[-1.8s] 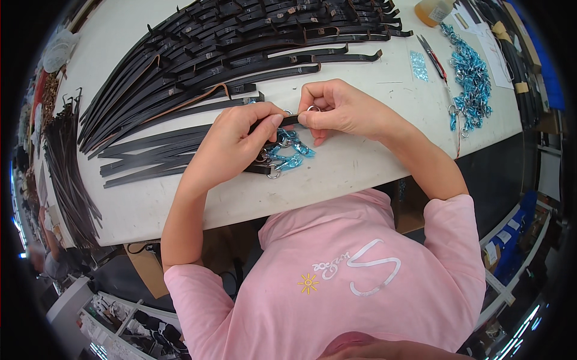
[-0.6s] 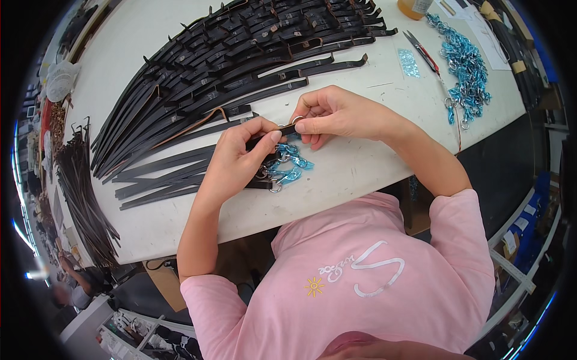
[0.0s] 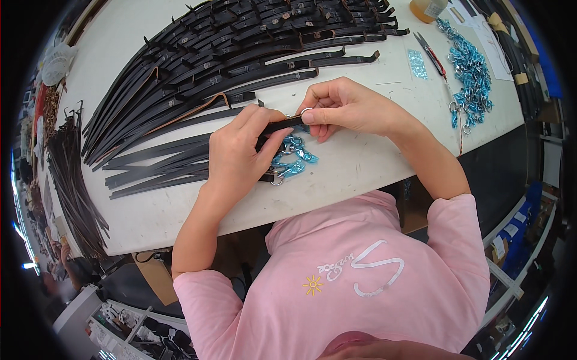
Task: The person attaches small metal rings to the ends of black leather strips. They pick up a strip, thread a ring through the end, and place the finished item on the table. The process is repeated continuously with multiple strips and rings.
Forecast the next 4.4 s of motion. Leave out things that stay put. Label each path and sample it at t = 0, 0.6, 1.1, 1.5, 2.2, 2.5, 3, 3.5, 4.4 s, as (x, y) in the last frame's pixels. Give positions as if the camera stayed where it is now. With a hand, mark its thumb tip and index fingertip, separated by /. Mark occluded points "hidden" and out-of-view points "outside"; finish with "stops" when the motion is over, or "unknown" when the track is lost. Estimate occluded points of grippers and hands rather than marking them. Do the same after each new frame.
black leather strip: (275, 127) (278, 127) (278, 128) (279, 130) (277, 132) (272, 134) (268, 135) (271, 135) (286, 143)
right hand: (302, 118)/(301, 121) (302, 117)/(302, 119) (302, 116)/(302, 120) (302, 116)/(300, 119) (302, 117)/(299, 118) (299, 119)/(296, 118) (300, 118)/(298, 117) (301, 119)/(301, 119) (293, 133)/(308, 135)

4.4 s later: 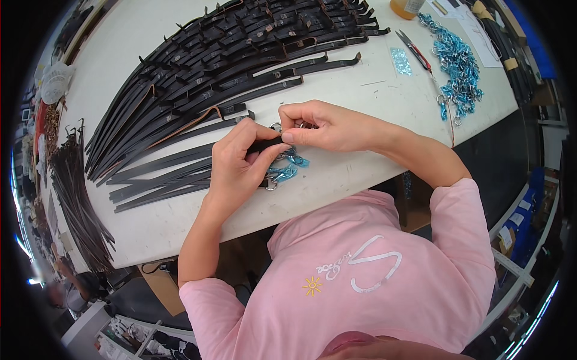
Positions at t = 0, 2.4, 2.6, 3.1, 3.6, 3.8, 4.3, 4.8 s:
black leather strip: (261, 145) (197, 166) (197, 166) hidden hidden hidden hidden hidden
metal ring with blue clasp: (301, 126) (248, 128) (248, 128) hidden hidden hidden hidden hidden
black leather strip: hidden hidden (173, 154) (238, 117) (242, 119) (245, 120) (244, 126) (235, 126)
metal ring with blue clasp: hidden hidden hidden (270, 116) (270, 120) (271, 121) (276, 122) (282, 97)
right hand: (282, 139)/(297, 140) (433, 51)/(432, 46) (460, 36)/(457, 31) (281, 113)/(265, 104) (280, 113)/(277, 114) (280, 114)/(278, 117) (282, 126)/(274, 114) (291, 98)/(277, 96)

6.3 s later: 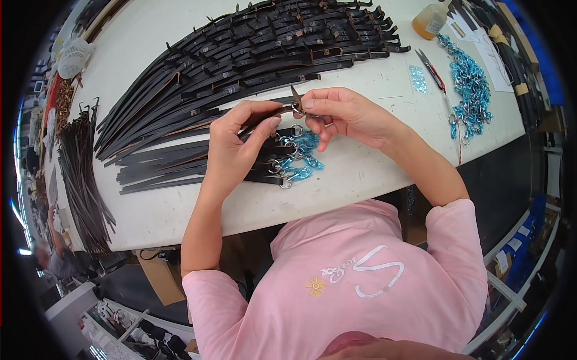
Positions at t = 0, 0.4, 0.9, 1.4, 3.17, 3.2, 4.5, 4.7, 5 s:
black leather strip: (263, 117) (277, 136) (281, 141) (279, 134) (284, 136) (284, 136) (283, 135) stops
metal ring with blue clasp: (299, 109) (301, 129) (309, 129) (312, 120) stops
left hand: (274, 121)/(277, 108) (294, 143)/(292, 122) (301, 145)/(295, 124) (291, 138)/(287, 126) (292, 138)/(290, 127) stops
right hand: (304, 103)/(297, 118) (302, 126)/(296, 131) (301, 138)/(300, 140) (302, 128)/(303, 131) stops

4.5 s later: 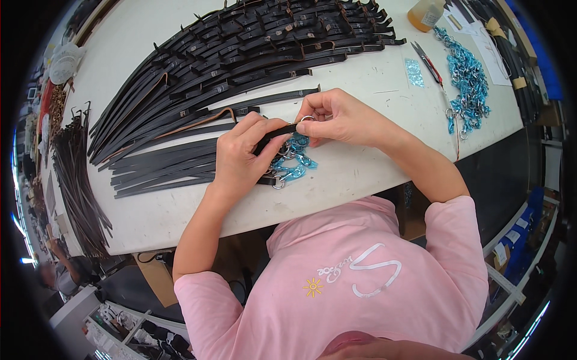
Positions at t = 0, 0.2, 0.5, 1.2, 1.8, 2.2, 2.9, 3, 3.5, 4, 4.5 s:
black leather strip: (274, 134) (274, 132) (274, 130) (274, 129) (273, 130) (274, 129) (284, 120) (285, 119) (264, 126) stops
metal ring with blue clasp: (307, 120) (306, 119) (306, 118) (307, 115) (306, 115) (306, 114) (306, 110) (307, 109) (307, 110) (306, 108) (302, 108)
left hand: (284, 138)/(283, 124) (284, 136)/(283, 123) (285, 134)/(283, 121) (284, 133)/(283, 121) (286, 133)/(283, 121) (286, 133)/(283, 121) (275, 117)/(277, 121) (275, 117)/(277, 120) (283, 121)/(280, 124) stops
right hand: (298, 130)/(301, 130) (298, 128)/(300, 128) (298, 127)/(299, 127) (296, 126)/(300, 126) (296, 127)/(299, 126) (295, 127)/(299, 125) (294, 120)/(299, 121) (295, 118)/(299, 119) (294, 119)/(299, 120) (295, 118)/(297, 118) (296, 114)/(295, 116)

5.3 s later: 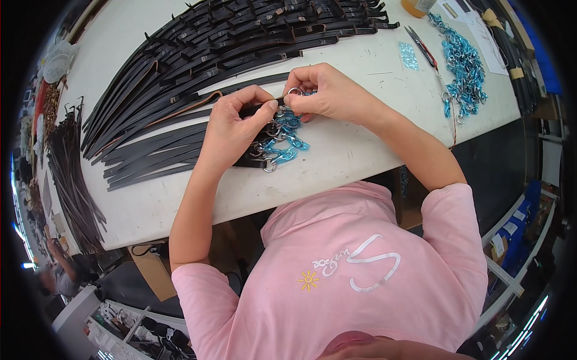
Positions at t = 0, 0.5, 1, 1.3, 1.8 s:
black leather strip: (252, 110) (253, 110) (278, 106) (271, 108) (278, 110)

